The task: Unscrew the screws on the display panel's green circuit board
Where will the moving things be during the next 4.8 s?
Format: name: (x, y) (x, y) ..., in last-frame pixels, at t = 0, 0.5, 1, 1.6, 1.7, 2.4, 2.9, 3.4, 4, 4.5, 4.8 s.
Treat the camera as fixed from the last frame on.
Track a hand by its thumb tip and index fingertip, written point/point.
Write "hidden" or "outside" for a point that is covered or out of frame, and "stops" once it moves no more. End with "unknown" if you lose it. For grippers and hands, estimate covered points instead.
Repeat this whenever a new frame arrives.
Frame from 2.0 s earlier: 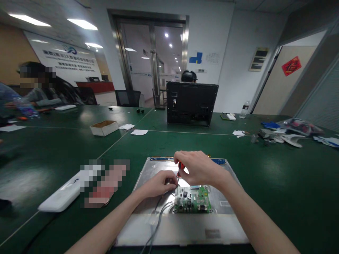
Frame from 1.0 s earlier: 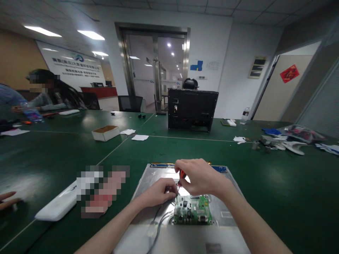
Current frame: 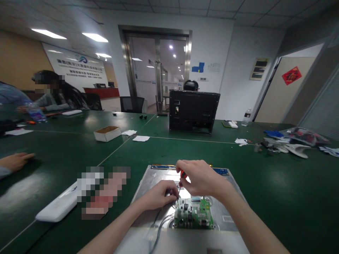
right hand: (184, 181)/(178, 175) (182, 182)/(178, 176) (175, 179)/(182, 176) (175, 177)/(179, 175) (177, 178)/(176, 175) (177, 179)/(174, 174) (176, 176)/(179, 172) (175, 177)/(182, 176) (181, 178)/(180, 174) (179, 177)/(180, 174) (180, 183)/(179, 175)

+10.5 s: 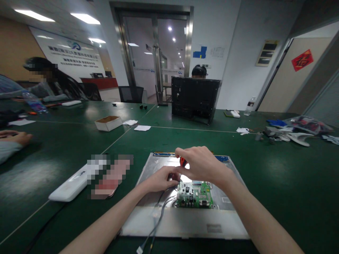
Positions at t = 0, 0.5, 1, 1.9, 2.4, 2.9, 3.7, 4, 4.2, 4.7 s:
right hand: (177, 168)/(180, 161) (177, 167)/(179, 161) (178, 166)/(181, 159) (182, 163)/(182, 160) (179, 163)/(182, 162) (177, 164)/(181, 161) (176, 165)/(179, 161) (178, 166)/(179, 160) (178, 163)/(179, 159) (182, 163)/(179, 158)

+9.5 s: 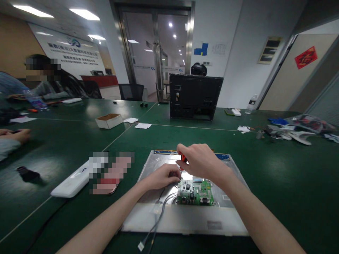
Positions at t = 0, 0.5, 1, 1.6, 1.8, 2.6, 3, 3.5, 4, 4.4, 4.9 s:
screwdriver with orange and black handle: (183, 161) (183, 162) (183, 162) (183, 162) (183, 161) (189, 155) (190, 152) (187, 157) (193, 156) (195, 156) (194, 159)
left hand: (179, 181)/(179, 181) (179, 181)/(180, 181) (178, 182)/(179, 181) (178, 182)/(179, 182) (178, 182)/(181, 181) (178, 176)/(180, 175) (176, 171)/(180, 168) (177, 172)/(178, 174) (175, 181)/(177, 183) (176, 200)/(180, 204) (173, 199)/(179, 203)
right hand: (179, 160)/(181, 156) (181, 162)/(180, 157) (182, 163)/(179, 158) (182, 163)/(180, 159) (181, 161)/(180, 156) (184, 154)/(186, 150) (185, 153)/(189, 149) (183, 157)/(186, 154) (188, 158)/(190, 152) (189, 158)/(192, 153) (189, 161)/(191, 156)

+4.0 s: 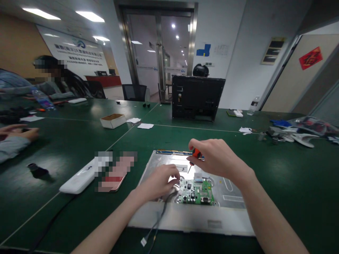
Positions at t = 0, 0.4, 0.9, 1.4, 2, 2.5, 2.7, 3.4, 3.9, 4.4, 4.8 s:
screwdriver with orange and black handle: (194, 156) (196, 156) (196, 159) (195, 164) (191, 169) (187, 176) (185, 178) (183, 181) stops
left hand: (177, 180)/(178, 182) (177, 199)/(181, 202) (175, 198)/(180, 202) (176, 200)/(180, 205) (177, 201)/(182, 204) (177, 201)/(182, 203) (176, 200)/(181, 201) (171, 212)/(183, 206) (167, 215)/(185, 205) stops
right hand: (190, 158)/(192, 152) (191, 158)/(194, 153) (191, 161)/(192, 156) (189, 167)/(192, 162) (185, 174)/(185, 165) (182, 182)/(180, 174) (182, 185)/(179, 176) (180, 185)/(180, 181) (181, 184)/(181, 180) (182, 184)/(181, 180) (184, 185)/(181, 183)

